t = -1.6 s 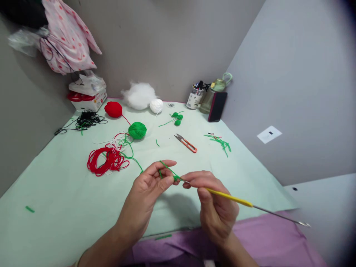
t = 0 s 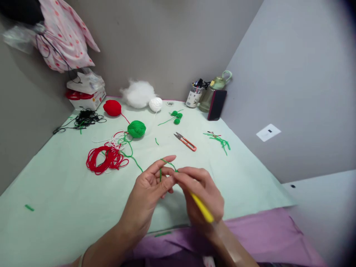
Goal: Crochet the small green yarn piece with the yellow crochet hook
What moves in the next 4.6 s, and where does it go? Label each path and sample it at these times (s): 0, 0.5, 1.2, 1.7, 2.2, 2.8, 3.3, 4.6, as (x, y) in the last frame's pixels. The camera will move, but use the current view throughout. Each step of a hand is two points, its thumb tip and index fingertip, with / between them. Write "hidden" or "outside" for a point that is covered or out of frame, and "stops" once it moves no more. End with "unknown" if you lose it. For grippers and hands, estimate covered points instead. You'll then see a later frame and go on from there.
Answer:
yellow crochet hook: (201, 205) (213, 174) (216, 204) (216, 178) (217, 175) (216, 172) (206, 214) (210, 177)
small green crochet piece: (176, 174) (178, 179) (175, 179) (176, 180) (170, 176) (176, 181) stops
right hand: (181, 183)/(173, 176) (191, 171)/(183, 171) (190, 188)/(178, 184) (194, 174)/(185, 176) (192, 173)/(185, 174) (200, 173)/(189, 176) (183, 191)/(172, 184) (190, 172)/(182, 173)

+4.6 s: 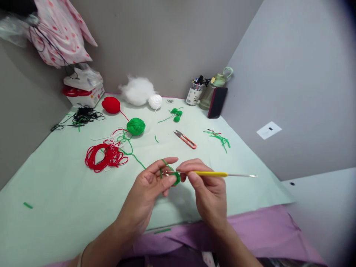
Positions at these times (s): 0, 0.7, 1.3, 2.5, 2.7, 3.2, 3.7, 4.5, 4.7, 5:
yellow crochet hook: (211, 174) (219, 191) (213, 200) (212, 176) (213, 177) (210, 166) (211, 175) (213, 169) (212, 169) (213, 166)
right hand: (191, 169)/(182, 171) (192, 182)/(182, 180) (188, 181)/(178, 177) (190, 172)/(182, 173) (191, 172)/(183, 173) (197, 167)/(190, 171) (190, 172)/(183, 172) (197, 167)/(189, 171) stops

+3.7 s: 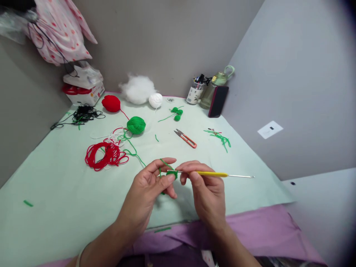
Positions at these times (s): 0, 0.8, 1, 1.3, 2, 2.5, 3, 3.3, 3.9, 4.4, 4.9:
yellow crochet hook: (211, 174) (213, 168) (212, 168) (213, 165) (224, 202) (217, 208) (223, 181) (221, 175) (202, 206) (213, 169) (219, 171)
left hand: (177, 171)/(175, 162) (179, 173)/(177, 164) (178, 171)/(178, 163) (176, 169)/(177, 164) (174, 171)/(175, 166) (178, 174)/(173, 162) (174, 170)/(175, 157) (171, 165)/(171, 154) (177, 169)/(177, 158) (175, 171)/(176, 159) (173, 173)/(174, 162)
right hand: (190, 171)/(183, 171) (197, 166)/(189, 170) (197, 166)/(189, 170) (200, 166)/(191, 172) (193, 187)/(180, 187) (190, 188)/(178, 184) (197, 175)/(187, 173) (199, 169)/(192, 171) (183, 179)/(175, 174) (193, 168)/(186, 168) (199, 170)/(187, 172)

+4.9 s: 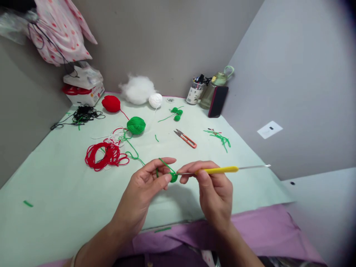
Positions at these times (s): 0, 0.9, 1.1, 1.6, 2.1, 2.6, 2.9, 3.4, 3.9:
yellow crochet hook: (219, 171) (221, 175) (218, 170) (220, 176) (211, 167) (219, 196) (205, 206) (218, 201) (223, 188)
small green crochet piece: (173, 177) (171, 174) (172, 175) (169, 171) (175, 176) (173, 176) (173, 176) (169, 175) (172, 175)
left hand: (173, 173)/(174, 162) (171, 166)/(172, 157) (175, 169)/(174, 158) (173, 166)/(175, 158) (174, 173)/(174, 160) (174, 173)/(171, 158) (177, 174)/(171, 155) (172, 167)/(173, 154) (174, 170)/(170, 155)
right hand: (200, 170)/(188, 172) (200, 170)/(191, 172) (197, 169)/(187, 171) (189, 173)/(180, 170) (194, 167)/(184, 169) (192, 184)/(179, 182) (180, 183)/(169, 178) (187, 185)/(179, 179) (196, 178)/(187, 177)

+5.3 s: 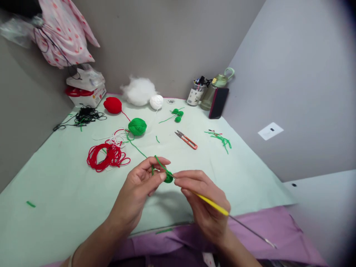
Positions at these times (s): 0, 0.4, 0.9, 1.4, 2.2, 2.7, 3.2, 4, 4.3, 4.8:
yellow crochet hook: (212, 204) (209, 209) (210, 212) (211, 177) (221, 177) (215, 199) (225, 177) (211, 174) (211, 175) (213, 181)
small green crochet piece: (168, 177) (167, 178) (168, 176) (175, 182) (174, 179) (171, 178) (170, 178) (175, 179) stops
left hand: (168, 170)/(168, 164) (167, 174)/(169, 171) (169, 175)/(172, 174) (176, 174)/(175, 158) (173, 178)/(173, 162) (170, 179)/(173, 165) (173, 173)/(172, 159) (177, 174)/(176, 162) (177, 173)/(175, 159) (176, 172)/(173, 159)
right hand: (183, 188)/(172, 186) (181, 192)/(168, 188) (184, 191)/(173, 187) (189, 175)/(181, 174) (199, 175)/(189, 178) (185, 185)/(175, 186) (200, 175)/(192, 176) (190, 171)/(181, 172) (189, 171)/(180, 173) (188, 176)/(180, 176)

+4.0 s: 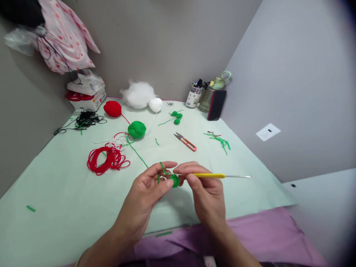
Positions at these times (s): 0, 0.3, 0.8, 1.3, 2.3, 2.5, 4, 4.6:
yellow crochet hook: (209, 176) (209, 177) (211, 182) (213, 188) (214, 181) (211, 169) (216, 175) (193, 214)
left hand: (176, 176)/(175, 165) (176, 176)/(174, 161) (175, 174)/(172, 162) (175, 175)/(173, 166) (178, 176)/(165, 152) (178, 177)/(168, 155) (172, 172)/(168, 158) (179, 174)/(174, 159)
right hand: (189, 173)/(180, 174) (188, 173)/(179, 175) (187, 179)/(178, 178) (189, 178)/(181, 177) (191, 175)/(184, 175) (197, 169)/(187, 173) (198, 172)/(190, 175) (178, 187)/(171, 179)

